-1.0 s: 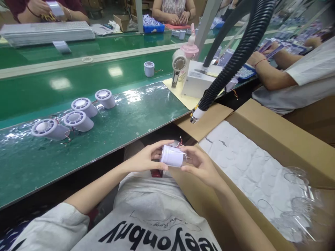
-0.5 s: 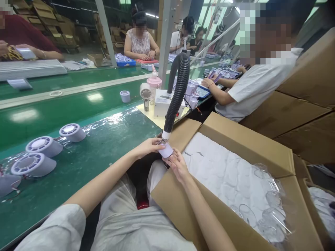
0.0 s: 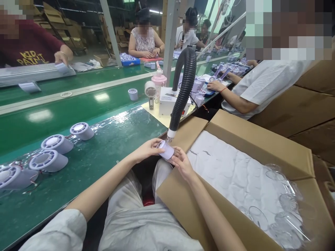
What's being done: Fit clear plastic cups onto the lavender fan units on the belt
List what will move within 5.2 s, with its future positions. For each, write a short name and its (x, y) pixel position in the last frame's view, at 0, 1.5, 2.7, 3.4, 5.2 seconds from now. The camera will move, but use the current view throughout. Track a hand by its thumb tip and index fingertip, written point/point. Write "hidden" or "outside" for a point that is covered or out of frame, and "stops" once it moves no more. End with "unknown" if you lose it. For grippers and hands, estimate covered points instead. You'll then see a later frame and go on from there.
lavender fan unit: (166, 150) (155, 192) (155, 195) (156, 195) hidden
clear plastic cup: (168, 151) (161, 192) (158, 195) (159, 196) hidden
left hand: (166, 153)/(166, 144) (149, 214)/(158, 176) (148, 219)/(157, 176) (150, 220)/(155, 177) unknown
right hand: (171, 157)/(172, 149) (166, 178)/(161, 188) (163, 210)/(159, 182) (162, 214)/(160, 181) (245, 159)/(247, 156)

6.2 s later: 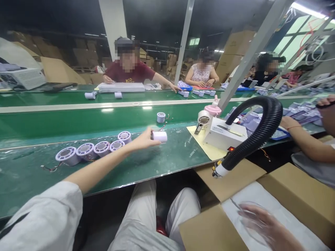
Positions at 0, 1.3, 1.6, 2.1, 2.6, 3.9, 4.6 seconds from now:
lavender fan unit: (160, 136) (186, 208) (188, 215) (189, 218) (188, 221) (191, 225) (184, 231)
clear plastic cup: hidden (194, 214) (195, 220) (196, 222) (194, 225) (193, 227) (189, 236)
left hand: (162, 143)/(157, 135) (186, 221)/(191, 193) (184, 238)/(195, 198) (183, 242)/(196, 202) (182, 243)/(197, 204) (184, 246)/(195, 203) (187, 237)/(194, 217)

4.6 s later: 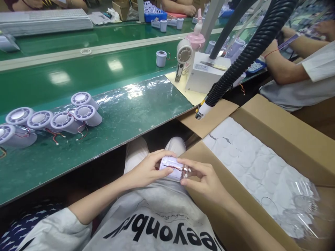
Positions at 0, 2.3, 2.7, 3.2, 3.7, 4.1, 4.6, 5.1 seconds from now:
lavender fan unit: (171, 168) (121, 63) stops
lavender fan unit: (84, 100) (105, 90) (162, 160) (169, 154) (170, 154) (172, 158) (172, 160) (173, 162)
clear plastic cup: (176, 169) (122, 65) stops
clear plastic cup: hidden hidden (180, 142) (179, 154) (178, 156) (180, 158) (179, 161) (179, 163)
left hand: (174, 172)/(179, 156) (107, 95)/(108, 86) (169, 144)/(170, 150) (173, 169)/(176, 145) (171, 169)/(175, 141) (169, 176)/(177, 144) (169, 177)/(178, 146) (168, 180)/(178, 149)

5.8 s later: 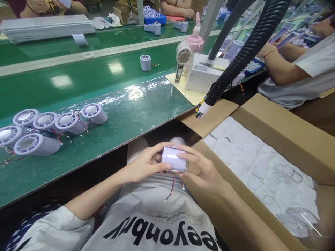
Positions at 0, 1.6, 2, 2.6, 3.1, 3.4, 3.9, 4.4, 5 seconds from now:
lavender fan unit: (174, 160) (120, 67) stops
lavender fan unit: (94, 114) (101, 117) (128, 132) (158, 163) (165, 151) (166, 157) (169, 156) (171, 160) (171, 161)
clear plastic cup: (177, 161) (121, 69) stops
clear plastic cup: hidden hidden (219, 142) (177, 149) (178, 149) (177, 155) (177, 157) (178, 161) (178, 162)
left hand: (173, 168)/(176, 145) (112, 108)/(89, 111) (122, 137)/(132, 125) (169, 148)/(168, 156) (173, 161)/(170, 141) (168, 174)/(173, 149) (168, 164)/(172, 144) (168, 177)/(176, 145) (168, 179)/(176, 146)

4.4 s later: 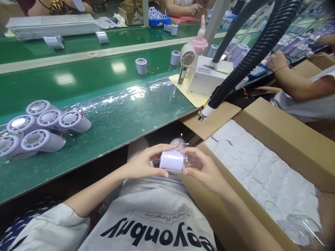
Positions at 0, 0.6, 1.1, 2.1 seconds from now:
right hand: (180, 168)/(180, 154) (186, 155)/(180, 156) (184, 146)/(172, 164) (178, 178)/(174, 152)

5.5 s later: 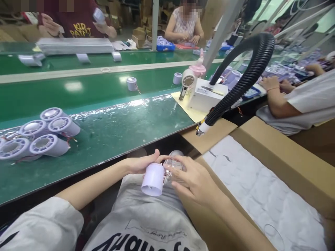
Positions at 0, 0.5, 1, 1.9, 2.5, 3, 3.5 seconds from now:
lavender fan unit: (153, 179) (164, 174) (172, 173) (174, 175) (174, 178) (174, 178) (173, 174)
clear plastic cup: (173, 169) (177, 169) (179, 175) (180, 177) (179, 179) (178, 180) (175, 175)
left hand: (160, 148)/(176, 162) (171, 178)/(176, 153) (171, 191)/(178, 162) (169, 194)/(178, 162) (168, 196)/(179, 164) (167, 197)/(179, 164) (170, 185)/(175, 161)
right hand: (173, 179)/(163, 166) (174, 184)/(175, 182) (182, 166)/(185, 178) (180, 188)/(180, 169) (184, 175)/(179, 170) (184, 163)/(174, 180) (181, 188)/(177, 164)

